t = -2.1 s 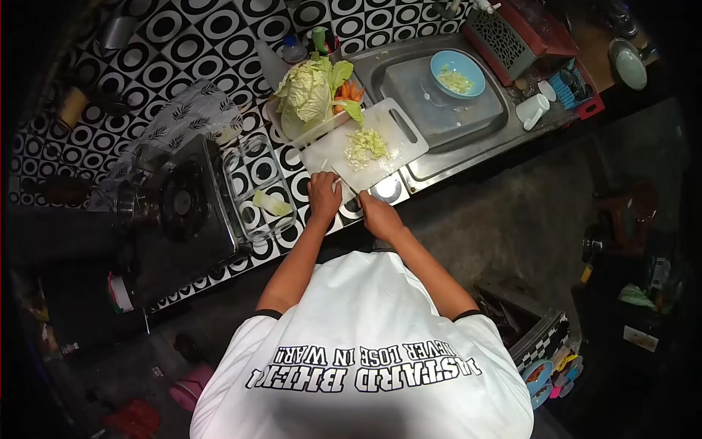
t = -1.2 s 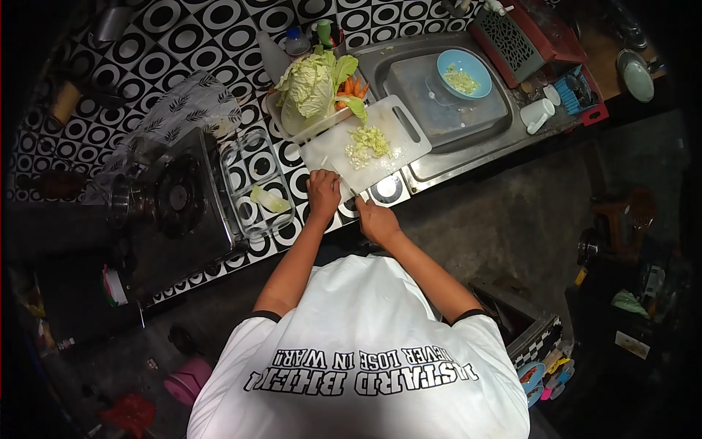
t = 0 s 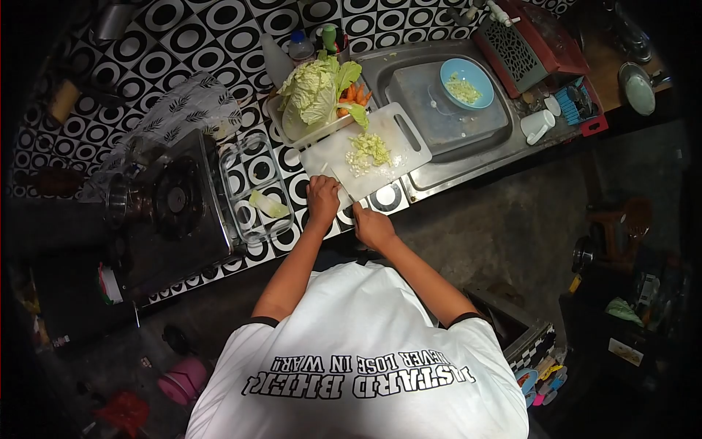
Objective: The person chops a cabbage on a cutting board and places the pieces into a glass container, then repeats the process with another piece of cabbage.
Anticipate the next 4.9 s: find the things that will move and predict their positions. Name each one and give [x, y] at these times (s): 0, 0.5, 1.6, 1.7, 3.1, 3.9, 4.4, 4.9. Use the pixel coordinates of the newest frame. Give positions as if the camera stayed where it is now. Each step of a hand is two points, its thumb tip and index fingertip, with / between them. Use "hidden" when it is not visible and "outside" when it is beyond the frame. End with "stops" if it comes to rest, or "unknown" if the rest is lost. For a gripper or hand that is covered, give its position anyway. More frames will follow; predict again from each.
kitchen knife: [347, 193] [349, 199] [356, 185] [356, 187] [361, 184] [355, 195] [349, 201] [349, 201]
pale cabbage stalk piece: hidden [340, 193] [331, 191] [330, 190] [325, 189] [333, 191] stops
right hand: [359, 222]/[360, 213] [361, 226]/[361, 221] [378, 213]/[373, 205] [378, 212]/[372, 204] [386, 214]/[373, 199] [370, 207]/[370, 213] [361, 215]/[360, 220] [360, 217]/[361, 221]

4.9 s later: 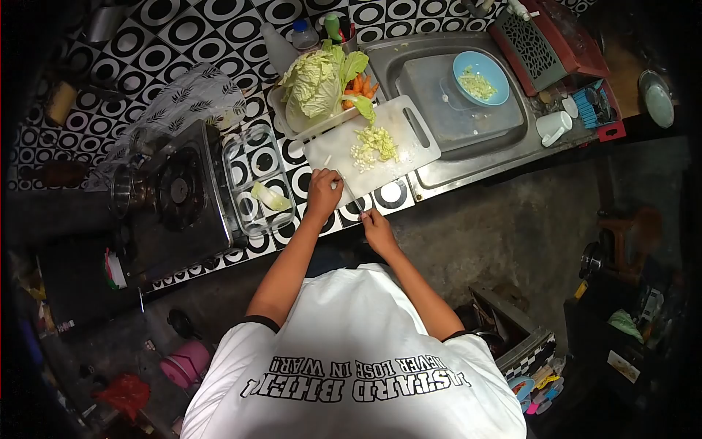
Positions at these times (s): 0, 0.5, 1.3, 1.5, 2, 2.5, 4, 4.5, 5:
kitchen knife: [352, 196] [354, 197] [352, 194] [352, 195] [353, 200] [353, 200] [351, 197] [352, 191] [359, 180]
pale cabbage stalk piece: [335, 184] [335, 183] hidden hidden hidden [328, 176] hidden [330, 171] [335, 182]
right hand: [363, 213]/[364, 218] [363, 212]/[364, 218] [359, 211]/[366, 216] [358, 213]/[365, 216] [359, 221]/[365, 219] [359, 221]/[365, 220] [355, 217]/[362, 220] [357, 210]/[365, 211] [367, 201]/[374, 204]

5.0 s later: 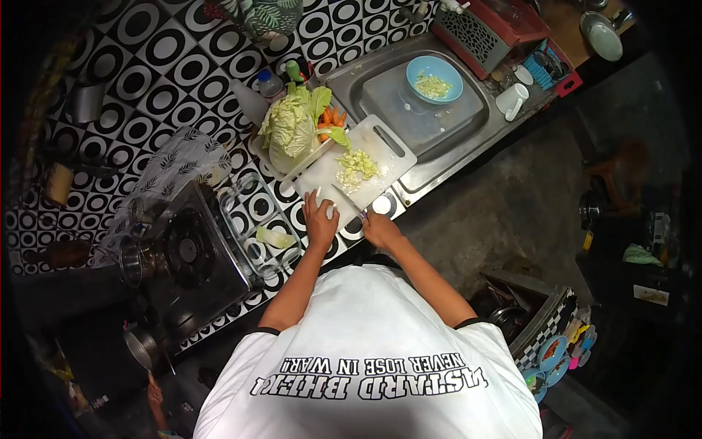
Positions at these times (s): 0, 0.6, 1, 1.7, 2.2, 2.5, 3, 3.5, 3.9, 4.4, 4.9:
kitchen knife: [350, 202] [348, 214] [346, 220] [348, 221] [349, 220] [347, 219] [347, 217] [349, 218] [348, 219] [350, 216] [347, 207]
right hand: [363, 218]/[369, 220] [359, 232]/[364, 237] [358, 238]/[362, 244] [358, 238]/[361, 243] [362, 243]/[363, 242] [356, 244]/[361, 247] [354, 243]/[360, 244] [360, 243]/[362, 242] [361, 240]/[365, 239] [361, 236]/[367, 238] [363, 225]/[368, 225]

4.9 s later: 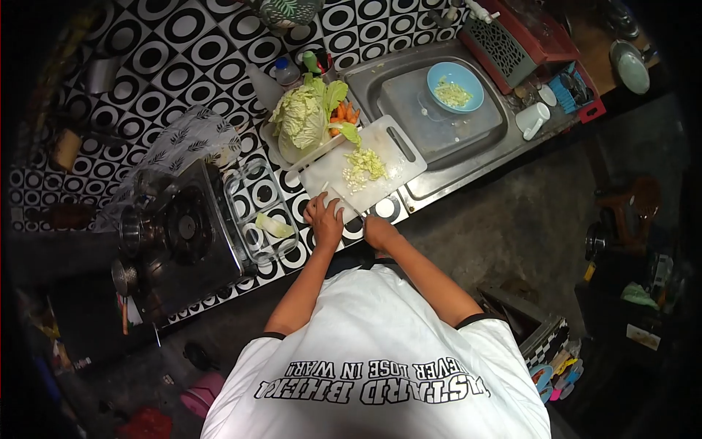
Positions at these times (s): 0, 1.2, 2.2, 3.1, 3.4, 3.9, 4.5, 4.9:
kitchen knife: [350, 205] [361, 213] [367, 218] [355, 205] [353, 205] [351, 210] stops
pale cabbage stalk piece: [332, 203] hidden [338, 216] [337, 205] [338, 207] [341, 209] stops
left hand: [341, 211]/[338, 201] [328, 196]/[324, 189] [341, 216]/[337, 208] [338, 205]/[336, 201] stops
right hand: [364, 225]/[369, 226] [381, 231]/[385, 228] [383, 235]/[386, 233] [374, 225]/[373, 219] [374, 222]/[372, 218] [371, 226]/[369, 221] [370, 234]/[365, 215] [366, 232]/[359, 209]

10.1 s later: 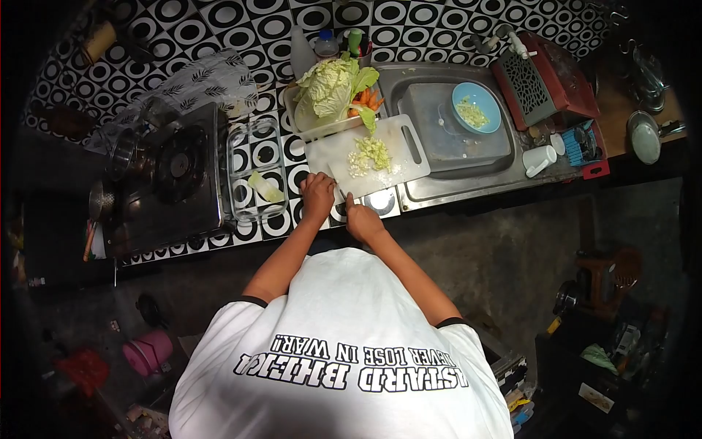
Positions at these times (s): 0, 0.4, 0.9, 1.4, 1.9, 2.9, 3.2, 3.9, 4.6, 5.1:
right hand: [355, 218]/[352, 195] [355, 216]/[355, 195] [354, 213]/[354, 192] [353, 217]/[353, 194] [355, 218]/[352, 192] [362, 209]/[365, 193] [360, 213]/[362, 200] [345, 217]/[349, 212] stops

